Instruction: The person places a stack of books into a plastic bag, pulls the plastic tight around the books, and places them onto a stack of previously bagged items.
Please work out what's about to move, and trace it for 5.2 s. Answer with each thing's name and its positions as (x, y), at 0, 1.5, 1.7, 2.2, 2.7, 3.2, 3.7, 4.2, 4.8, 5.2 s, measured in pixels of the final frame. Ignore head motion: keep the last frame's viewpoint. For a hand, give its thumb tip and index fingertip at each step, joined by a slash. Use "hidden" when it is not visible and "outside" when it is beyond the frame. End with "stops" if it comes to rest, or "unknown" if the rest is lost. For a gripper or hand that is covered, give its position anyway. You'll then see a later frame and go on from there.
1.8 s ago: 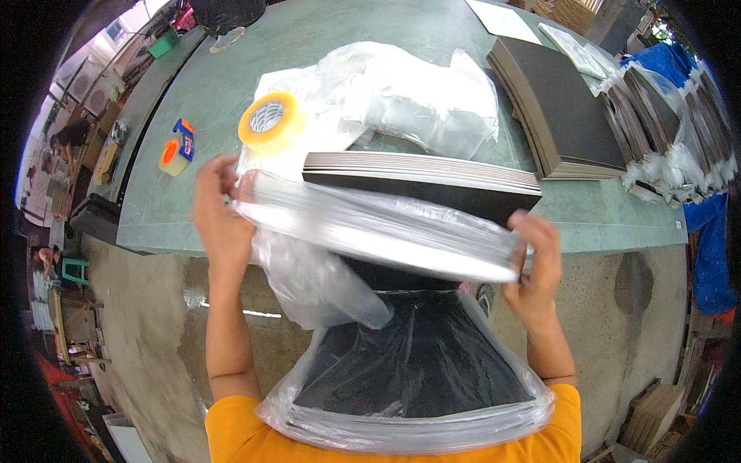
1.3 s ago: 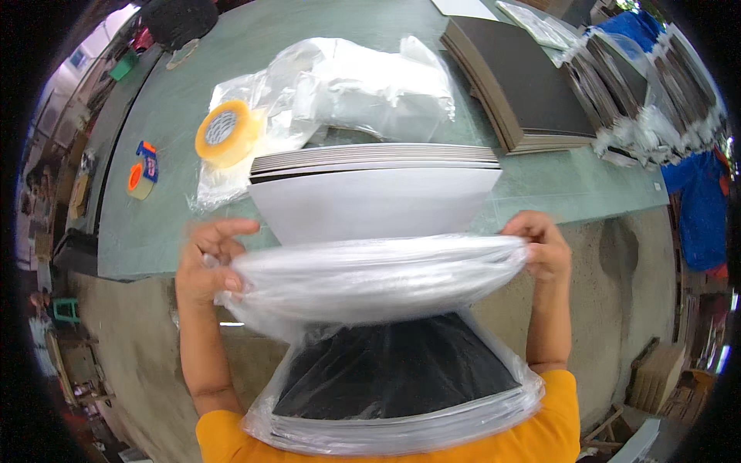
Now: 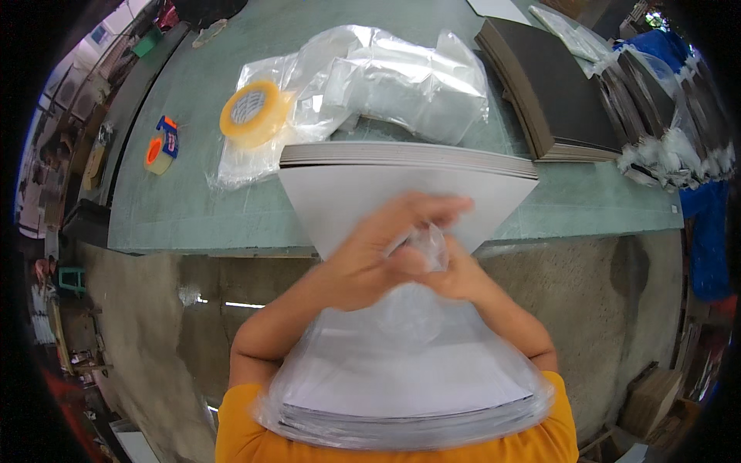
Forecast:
thin black and white book: (405, 203) (405, 203) (405, 203) (405, 203) (405, 203) (405, 203) (390, 215) (415, 291) (388, 343) (405, 355)
clear plastic bag: (415, 278) (369, 219) (443, 298) (351, 242) (384, 249) (425, 285) (374, 209) (414, 292) (391, 350) (401, 346)
left hand: (435, 262)/(455, 207) (257, 203)/(253, 208) (430, 325)/(422, 298) (348, 232)/(373, 187) (356, 216)/(370, 206) (363, 336)/(356, 321) (240, 190)/(242, 148) (267, 277)/(278, 255) (310, 384)/(338, 387) (288, 272)/(291, 264)
right hand: (406, 282)/(399, 267) (494, 244)/(492, 257) (482, 287)/(483, 256) (406, 339)/(404, 312) (420, 281)/(406, 274) (478, 315)/(481, 296) (530, 227)/(521, 194) (532, 277)/(522, 255) (518, 339)/(491, 340) (449, 300)/(452, 291)

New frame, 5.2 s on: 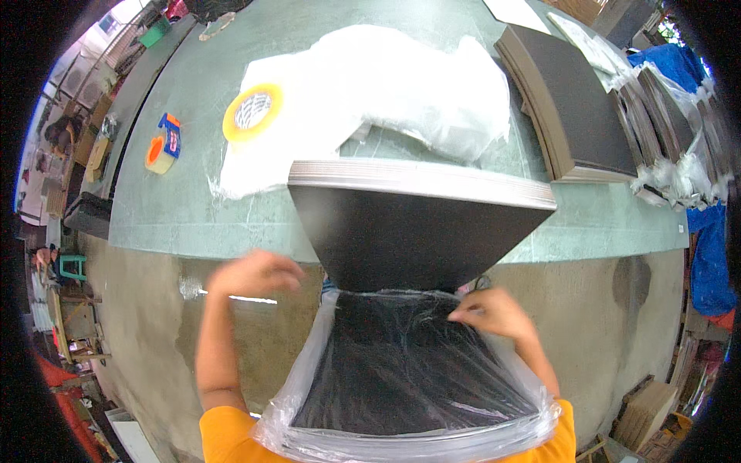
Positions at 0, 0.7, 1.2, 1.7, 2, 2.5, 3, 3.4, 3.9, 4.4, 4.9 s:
stack of black and white books: (412, 222) (429, 225) (440, 232) stops
thin black and white book: (410, 236) (427, 237) (433, 242) stops
clear plastic bag: hidden (412, 84) (366, 78) outside (403, 338) (399, 262) (397, 249) (422, 249) (467, 277) (423, 285) (383, 305)
left hand: (293, 286)/(297, 276) (420, 77)/(423, 72) (395, 19)/(388, 16) (148, 13)/outside (360, 342)/(360, 322) (349, 239)/(358, 229) (432, 306)/(411, 269) (455, 298)/(438, 262) (250, 283)/(249, 284) (397, 298)/(385, 299) (327, 282)/(318, 266)
right hand: (456, 322)/(460, 311) (509, 231)/(514, 209) (570, 258)/(591, 226) (445, 400)/(409, 368) (523, 305)/(452, 271) (450, 327)/(439, 299) (445, 262)/(437, 267) (450, 255)/(441, 251) (583, 246)/(563, 236) (498, 270)/(473, 270) (454, 292)/(454, 297)

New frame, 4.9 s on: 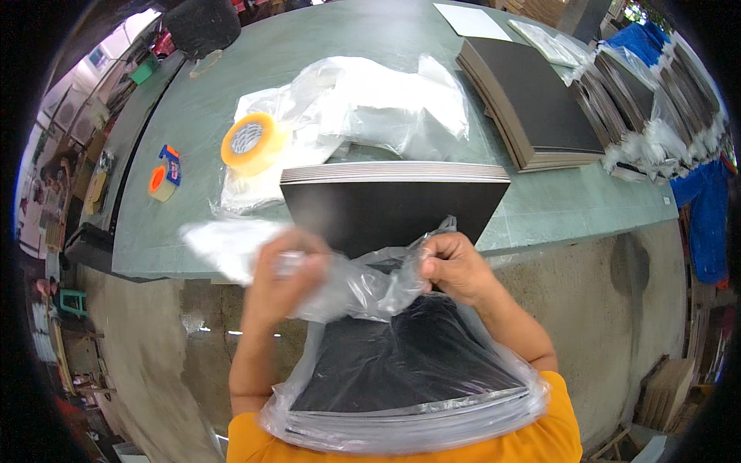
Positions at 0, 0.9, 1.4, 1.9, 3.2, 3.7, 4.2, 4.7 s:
thin black and white book: (391, 220) (391, 220) (391, 220) (391, 220) (391, 308) (390, 353) (400, 367) (400, 367)
clear plastic bag: (365, 284) (422, 291) (415, 313) (417, 259) (387, 308) (390, 357) (401, 373) (401, 373)
clear plastic bag: hidden hidden hidden hidden hidden hidden (368, 306) (390, 272)
left hand: (315, 269)/(307, 256) (389, 278)/(394, 290) (361, 369)/(376, 357) (329, 302)/(327, 298) (285, 306)/(306, 298) (330, 326)/(330, 319) (395, 255)/(396, 256) (382, 265)/(377, 252)
right hand: (425, 265)/(428, 272) (431, 295)/(424, 293) (446, 311)/(447, 293) (502, 269)/(497, 248) (491, 297)/(481, 284) (502, 358)/(467, 358) (397, 297)/(391, 291) (421, 302)/(403, 257)

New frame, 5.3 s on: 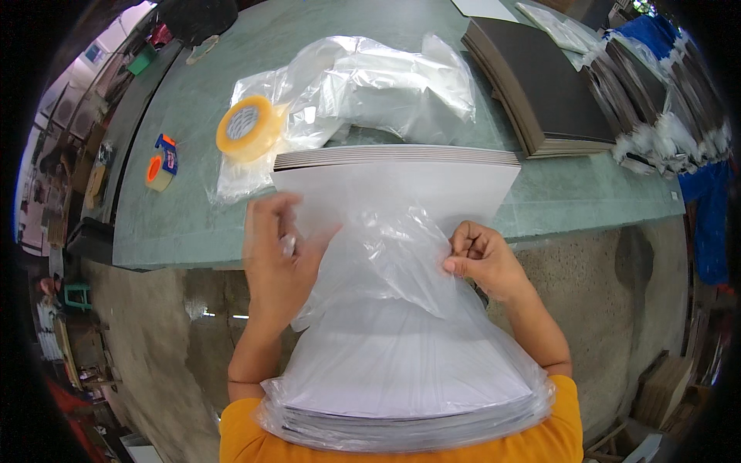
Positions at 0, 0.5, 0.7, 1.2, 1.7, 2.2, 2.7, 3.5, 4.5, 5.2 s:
thin black and white book: (396, 211) (396, 211) (396, 211) (396, 211) (396, 211) (379, 219) (395, 290) (405, 353) (404, 370) (404, 370)
clear plastic bag: (382, 257) (356, 247) (355, 273) (382, 287) (403, 278) (339, 223) (383, 294) (404, 357) (402, 377) (402, 377)
clear plastic bag: hidden hidden hidden hidden hidden hidden hidden (281, 305) (383, 243) (393, 291)
left hand: (334, 228)/(313, 224) (247, 222)/(243, 225) (387, 318)/(383, 299) (363, 267)/(372, 263) (332, 315)/(327, 305) (236, 203)/(231, 164) (271, 293)/(288, 279) (330, 422)/(355, 405) (362, 225)/(340, 166) (433, 281)/(432, 228)
right hand: (443, 266)/(447, 266) (483, 255)/(477, 264) (466, 284)/(459, 281) (403, 336)/(391, 338) (489, 301)/(489, 297) (519, 224)/(508, 172) (517, 272)/(504, 256) (464, 272)/(458, 272) (422, 300)/(419, 244) (430, 265)/(435, 271)

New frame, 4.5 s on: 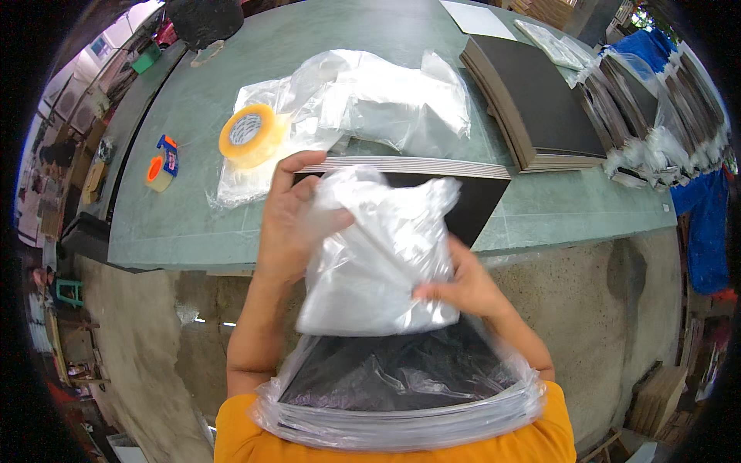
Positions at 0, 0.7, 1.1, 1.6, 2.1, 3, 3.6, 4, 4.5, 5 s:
thin black and white book: (411, 211) (411, 211) (411, 211) (411, 211) (411, 211) (411, 211) (380, 230) (385, 256) (400, 332) (397, 367)
clear plastic bag: (380, 249) (388, 296) (402, 260) (401, 295) (361, 251) (394, 319) (368, 222) (383, 248) (400, 335) (397, 370)
clear plastic bag: hidden hidden hidden hidden hidden hidden (268, 282) (271, 284) (270, 291) (299, 315)
left hand: (361, 231)/(343, 174) (427, 286)/(427, 236) (263, 264)/(274, 259) (407, 321)/(388, 307) (330, 262)/(312, 240) (326, 355)/(331, 335) (245, 202)/(247, 162) (253, 241)/(267, 207) (326, 301)/(331, 295) (381, 349)/(384, 345)
right hand: (416, 304)/(414, 251) (424, 271)/(429, 278) (522, 221)/(512, 219) (430, 286)/(428, 290) (428, 306)/(425, 303) (455, 333)/(455, 314) (515, 227)/(505, 176) (531, 255)/(535, 237) (450, 293)/(447, 291) (417, 354)/(395, 330)

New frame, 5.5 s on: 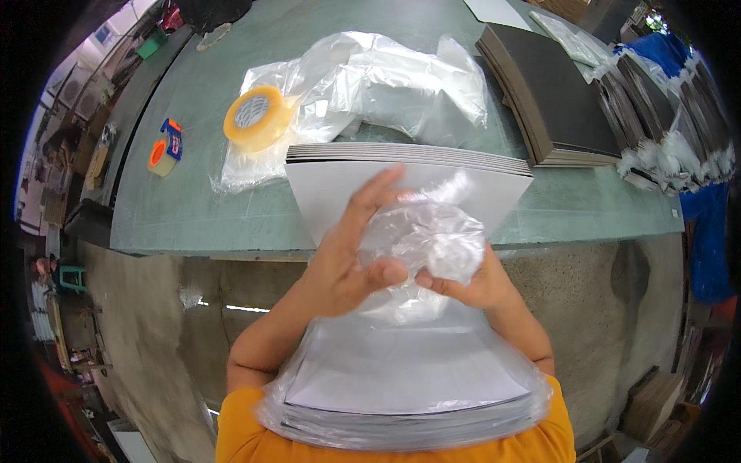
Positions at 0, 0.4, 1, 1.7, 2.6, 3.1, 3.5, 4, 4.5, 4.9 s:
clear plastic bag: (419, 249) (390, 264) (414, 275) (395, 295) (406, 299) (363, 231) (436, 276) (443, 283) (445, 279) (429, 307)
left hand: (408, 273)/(396, 177) (379, 250)/(368, 193) (325, 257)/(327, 242) (379, 276)/(372, 267) (428, 292)/(421, 281) (343, 248)/(313, 221) (407, 259)/(393, 259) (374, 236)/(428, 217) (410, 288)/(402, 276) (363, 339)/(367, 328)
right hand: (426, 278)/(414, 247) (432, 281)/(435, 261) (528, 225)/(506, 230) (450, 282)/(448, 291) (442, 276)/(434, 272) (450, 293)/(452, 283) (468, 271)/(462, 253) (466, 337)/(450, 287) (542, 246)/(503, 249) (483, 353)/(477, 338)

